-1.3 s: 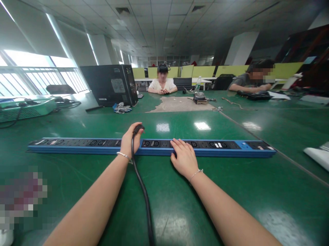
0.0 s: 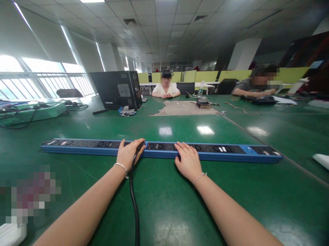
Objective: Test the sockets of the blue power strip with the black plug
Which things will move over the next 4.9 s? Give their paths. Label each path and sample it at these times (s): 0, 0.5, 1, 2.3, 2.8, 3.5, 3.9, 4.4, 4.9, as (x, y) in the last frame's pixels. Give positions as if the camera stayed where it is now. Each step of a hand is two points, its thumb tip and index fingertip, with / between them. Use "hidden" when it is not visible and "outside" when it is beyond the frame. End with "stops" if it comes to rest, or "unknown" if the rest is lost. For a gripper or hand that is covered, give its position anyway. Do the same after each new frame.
black plug with cord: (140, 145) (141, 145) (140, 146) (113, 144) (113, 144) (113, 144) (101, 135) (138, 142) (140, 145)
left hand: (144, 146)/(145, 140) (144, 147)/(145, 141) (144, 146)/(145, 141) (117, 144)/(118, 140) (118, 145)/(118, 140) (117, 145)/(119, 139) (108, 137)/(107, 133) (140, 144)/(142, 138) (142, 146)/(144, 141)

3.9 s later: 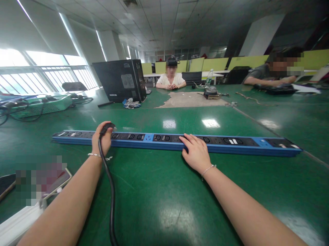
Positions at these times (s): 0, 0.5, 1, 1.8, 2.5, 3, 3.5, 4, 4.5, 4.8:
black plug with cord: (107, 126) (144, 133) (147, 137) (148, 138) (145, 131) (174, 133) (177, 135) (178, 139) stops
left hand: (114, 129)/(113, 125) (146, 136)/(149, 130) (149, 138)/(151, 133) (149, 139)/(151, 133) (147, 133)/(147, 126) (176, 136)/(176, 131) (177, 136)/(177, 132) (177, 139)/(180, 135) (177, 145)/(178, 133) (172, 146)/(172, 132)
right hand: (185, 148)/(180, 138) (185, 148)/(180, 138) (185, 148)/(180, 138) (190, 148)/(186, 135) (190, 149)/(186, 137) (189, 149)/(185, 137) (190, 148)/(185, 137) (189, 149)/(185, 137) (187, 147)/(185, 135) (179, 147)/(178, 132)

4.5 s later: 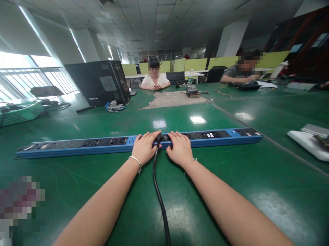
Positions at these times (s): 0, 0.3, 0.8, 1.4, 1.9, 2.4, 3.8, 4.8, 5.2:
black plug with cord: (159, 139) (159, 138) (159, 141) (160, 137) (160, 137) (185, 123) (200, 135) (199, 134) (226, 124)
left hand: (160, 144)/(161, 132) (156, 145)/(155, 132) (156, 143)/(156, 135) (157, 144)/(156, 135) (157, 144)/(156, 134) (161, 145)/(157, 134) (160, 146)/(160, 135) (160, 146)/(156, 137) (160, 146)/(155, 137)
right hand: (170, 145)/(168, 133) (162, 145)/(160, 131) (158, 142)/(154, 135) (160, 139)/(158, 133) (158, 138)/(159, 133) (182, 124)/(184, 119) (196, 134)/(196, 129) (196, 134)/(196, 129) (225, 125)/(222, 121)

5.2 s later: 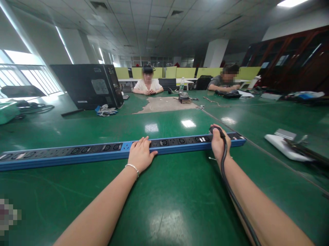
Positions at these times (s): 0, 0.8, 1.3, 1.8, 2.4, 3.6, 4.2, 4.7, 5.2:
black plug with cord: (216, 130) (218, 137) (229, 131) (227, 133) (225, 136) (226, 135) (212, 135) (193, 137) (192, 139)
right hand: (216, 131)/(212, 127) (215, 137)/(214, 133) (230, 132)/(225, 130) (225, 133)/(223, 132) (223, 137)/(222, 132) (225, 136)/(222, 132) (213, 132)/(211, 128) (192, 136)/(189, 135) (190, 139)/(188, 135)

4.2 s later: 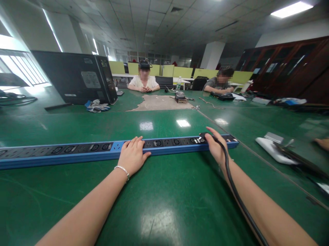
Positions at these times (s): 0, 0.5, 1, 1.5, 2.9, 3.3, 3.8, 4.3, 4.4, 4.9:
black plug with cord: (207, 136) (189, 138) (187, 140) (188, 140) (153, 139) (149, 140) (150, 144) stops
left hand: (149, 152)/(145, 143) (149, 152)/(145, 143) (149, 152)/(145, 143) (149, 152)/(145, 143) (149, 152)/(141, 140) (143, 149)/(141, 140) (147, 150)/(150, 138) (149, 146)/(153, 139) (149, 145)/(153, 139) (152, 145)/(152, 139)
right hand: (208, 134)/(206, 129) (187, 137)/(185, 135) (185, 140)/(183, 135) (184, 140)/(184, 135) (151, 138)/(150, 136) (146, 139)/(148, 138) (152, 152)/(151, 138) (156, 152)/(152, 139) stops

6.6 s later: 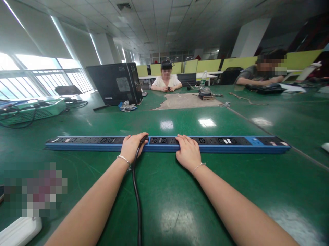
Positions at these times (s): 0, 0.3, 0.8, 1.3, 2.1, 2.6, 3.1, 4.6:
black plug with cord: (144, 139) (144, 141) (144, 141) (120, 128) (116, 140) (116, 140) (116, 141) (143, 141)
left hand: (147, 140)/(148, 135) (147, 141)/(149, 136) (148, 141)/(148, 136) (123, 129)/(121, 125) (120, 141)/(121, 135) (120, 142)/(121, 136) (119, 142)/(121, 136) (147, 142)/(147, 136)

